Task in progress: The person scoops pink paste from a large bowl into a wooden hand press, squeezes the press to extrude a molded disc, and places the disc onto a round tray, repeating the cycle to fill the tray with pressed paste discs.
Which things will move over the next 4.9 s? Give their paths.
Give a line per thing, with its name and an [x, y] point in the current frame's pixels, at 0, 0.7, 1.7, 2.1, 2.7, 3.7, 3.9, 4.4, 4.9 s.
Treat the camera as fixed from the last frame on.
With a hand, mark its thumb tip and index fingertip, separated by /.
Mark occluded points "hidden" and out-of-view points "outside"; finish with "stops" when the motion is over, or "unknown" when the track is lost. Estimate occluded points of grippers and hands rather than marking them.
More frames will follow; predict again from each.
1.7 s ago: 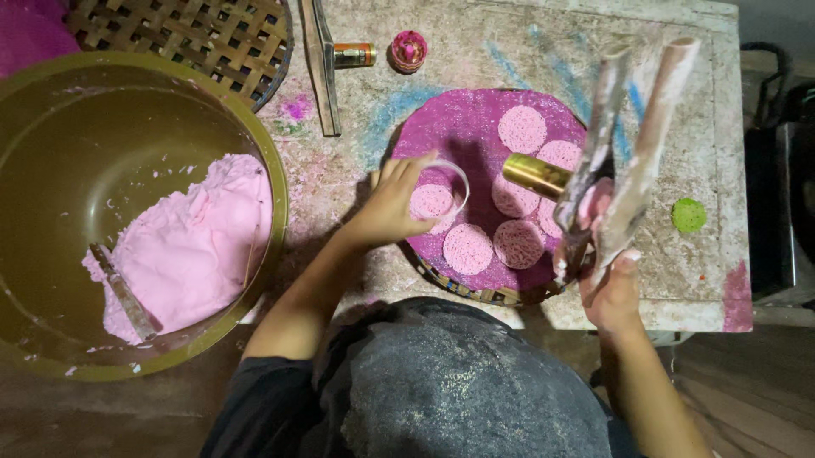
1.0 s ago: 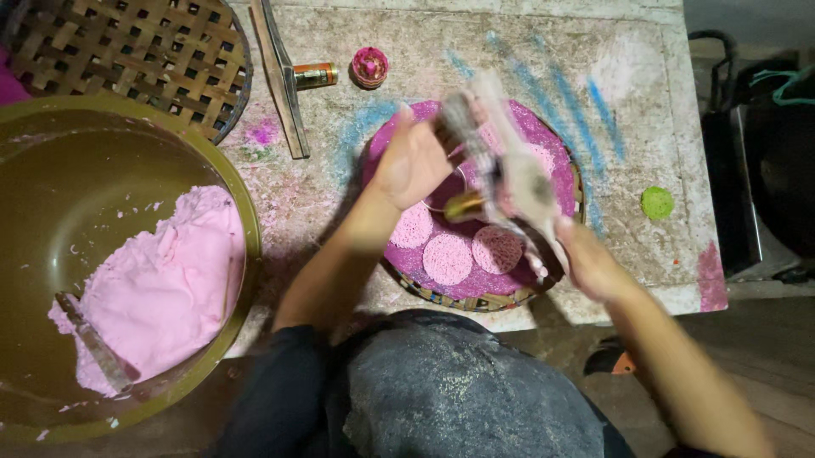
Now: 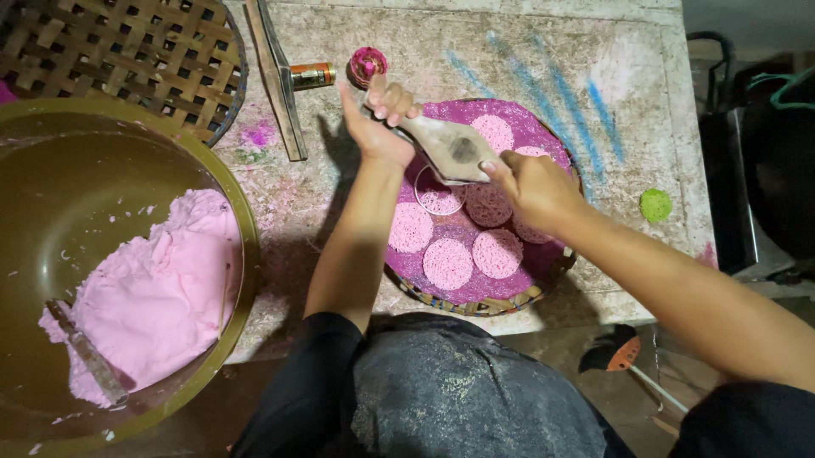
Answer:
wooden hand press with brass nozzle: [452, 150] [495, 130] [156, 412] [126, 356] [42, 353] outside outside outside outside
left hand: [328, 65]/[371, 94] [464, 148]/[483, 122] [90, 429]/[116, 396] [153, 407]/[163, 392] [74, 390]/[127, 368] outside outside outside outside
right hand: [487, 167]/[498, 173] [543, 166]/[553, 160] [268, 382]/[243, 360] [124, 402]/[38, 418] outside outside outside outside [33, 397]/[57, 384]

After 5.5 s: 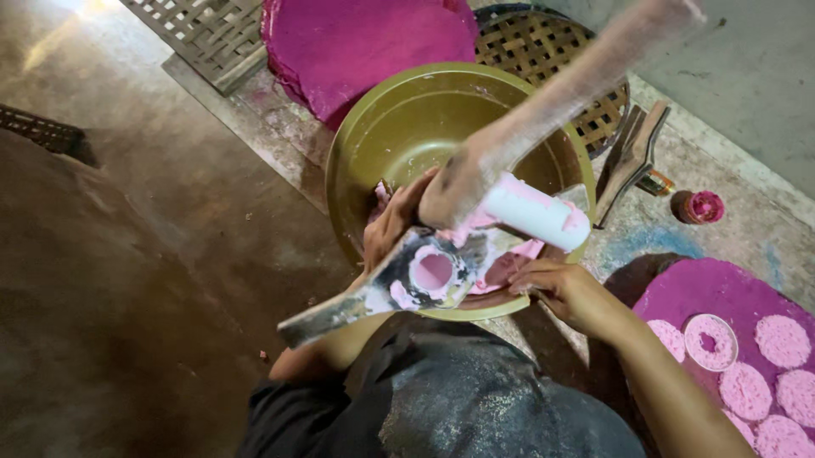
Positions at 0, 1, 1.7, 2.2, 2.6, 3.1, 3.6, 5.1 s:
wooden hand press with brass nozzle: [448, 235] [450, 232] [450, 235] [451, 234] [454, 234] [452, 232] [452, 233] [433, 195]
thin bamboo skewer: hidden [482, 298] [493, 319] [484, 319] [481, 330] [487, 326] [494, 324] [562, 300]
left hand: [455, 234]/[423, 175] [448, 226]/[426, 177] [439, 217]/[424, 174] [434, 212]/[426, 172] [441, 213]/[430, 167] [435, 207]/[427, 168] [436, 207]/[430, 170] [455, 205]/[413, 149]
right hand: [534, 300]/[510, 288] [543, 370]/[520, 341] [512, 325]/[489, 311] [507, 336]/[482, 317] [493, 347]/[484, 322] [503, 357]/[488, 325] [514, 339]/[493, 320] [598, 318]/[592, 309]

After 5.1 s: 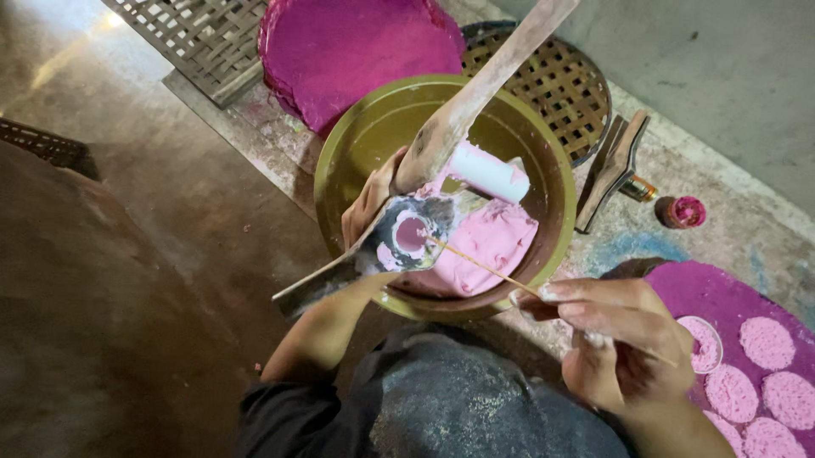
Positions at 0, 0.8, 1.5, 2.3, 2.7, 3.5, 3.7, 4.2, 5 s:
wooden hand press with brass nozzle: [420, 198] [438, 231] [410, 183] [423, 190] [437, 205] [384, 161] [376, 150] [377, 141] [404, 150]
thin bamboo skewer: [541, 295] [494, 304] [592, 261] [530, 243] [504, 236] stops
left hand: [442, 208]/[400, 153] [435, 221]/[423, 180] [411, 234]/[435, 203] [421, 236]/[446, 193] [435, 251]/[457, 212] [377, 198]/[422, 176] [372, 193]/[424, 163] [373, 183]/[430, 155] [406, 193]/[462, 164]
right hand: [576, 312]/[568, 302] [515, 310]/[494, 300] [658, 287]/[648, 281] [524, 234]/[544, 202] [514, 239]/[523, 242] [629, 236]/[607, 234] [620, 242]/[610, 246] [613, 270]/[604, 256] [486, 308]/[461, 278]

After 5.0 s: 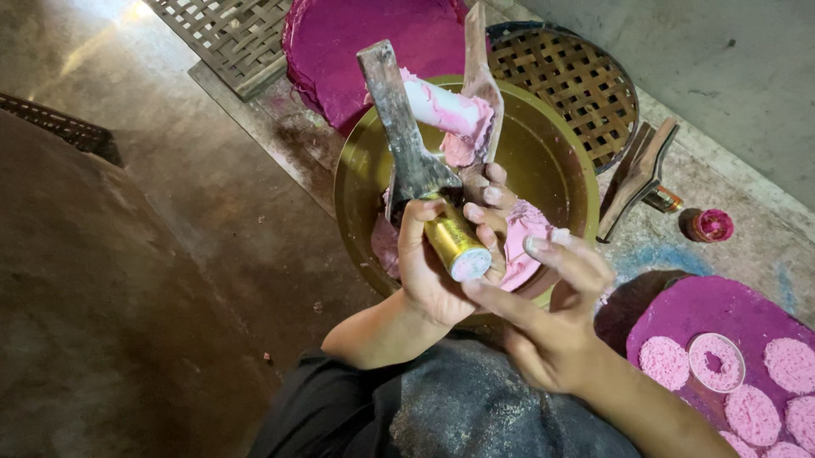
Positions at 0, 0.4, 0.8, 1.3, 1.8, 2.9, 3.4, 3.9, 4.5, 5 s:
wooden hand press with brass nozzle: [433, 159] [442, 158] [439, 162] [439, 156] [434, 203] [447, 219] [447, 218] [448, 218] [460, 213] [461, 211]
thin bamboo skewer: [527, 248] [527, 248] [527, 248] [539, 249] [596, 346] [473, 312] [476, 305] [482, 295] [500, 283] [493, 290]
left hand: [432, 202]/[490, 175] [439, 203]/[499, 182] [438, 205]/[494, 181] [447, 209]/[484, 174] [443, 202]/[410, 163] [447, 208]/[425, 171] [448, 206]/[425, 169] [452, 206]/[427, 168] [467, 204]/[442, 161] [462, 202]/[444, 159]
right hand: [506, 320]/[483, 290] [525, 308]/[508, 276] [556, 233]/[604, 201] [545, 242]/[535, 243] [665, 387]/[648, 373] [459, 314]/[451, 288] [463, 313]/[460, 286] [477, 301]/[462, 278] [499, 282]/[483, 270] [492, 293]/[482, 273]

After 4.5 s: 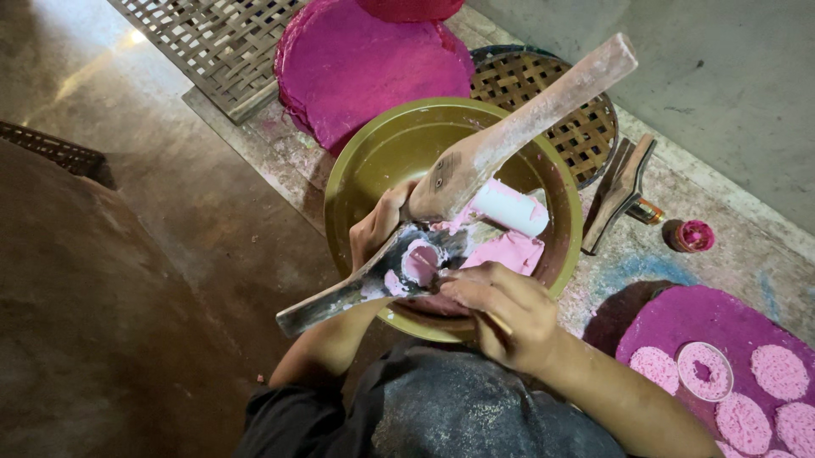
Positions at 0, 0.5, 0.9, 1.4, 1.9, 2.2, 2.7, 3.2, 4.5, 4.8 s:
wooden hand press with brass nozzle: [433, 229] [434, 226] [432, 227] [430, 226] [424, 222] [430, 217] [432, 217] [431, 216] [387, 191] [414, 205]
thin bamboo skewer: [469, 295] [463, 303] [458, 304] [458, 298] [479, 296] [466, 288] [462, 290] [463, 287] [573, 250] [557, 244]
left hand: [440, 220]/[413, 180] [435, 218]/[415, 178] [436, 219]/[416, 179] [432, 220]/[412, 181] [428, 219]/[407, 177] [434, 220]/[416, 180] [433, 219]/[417, 179] [431, 217]/[416, 177] [418, 235]/[420, 211] [433, 254]/[445, 227]
right hand: [471, 295]/[453, 284] [464, 306]/[453, 286] [455, 310]/[447, 289] [460, 290]/[440, 274] [475, 282]/[456, 270] [464, 283]/[448, 267] [465, 281]/[448, 269] [469, 282]/[451, 266] [627, 247]/[614, 244] [607, 242]/[597, 234]

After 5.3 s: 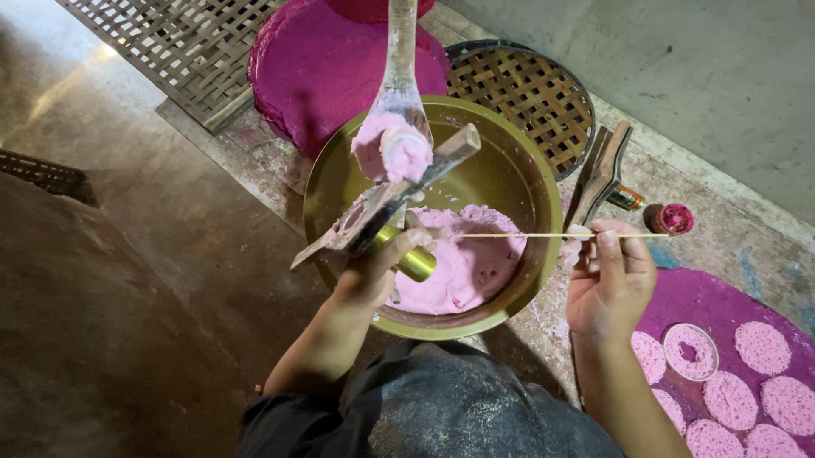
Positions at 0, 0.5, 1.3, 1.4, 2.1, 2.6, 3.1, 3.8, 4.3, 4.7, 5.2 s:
wooden hand press with brass nozzle: [385, 191] [417, 224] [442, 241] [440, 241] [442, 236] [439, 238] [436, 232] [428, 222] [382, 193] [420, 209] [426, 217]
thin bamboo skewer: [560, 235] [603, 299] [470, 326] [468, 328] [461, 324] [460, 316] [480, 322] [541, 373] [493, 248] hidden hidden
left hand: [414, 238]/[414, 206] [421, 224]/[391, 192] [440, 235]/[418, 199] [441, 235]/[420, 200] [440, 228]/[420, 196] [431, 228]/[414, 199] [437, 228]/[416, 195] [429, 222]/[413, 189] [386, 225]/[422, 207] [429, 242]/[465, 226] [439, 248]/[470, 235]
right hand: [610, 233]/[606, 227] [645, 295]/[639, 296] [464, 325]/[454, 304] [465, 329]/[454, 307] [460, 321]/[447, 302] [458, 320]/[446, 296] [477, 328]/[471, 307] [488, 345]/[479, 318] [502, 247]/[500, 229] [500, 312]/[492, 300] [505, 335]/[477, 327]

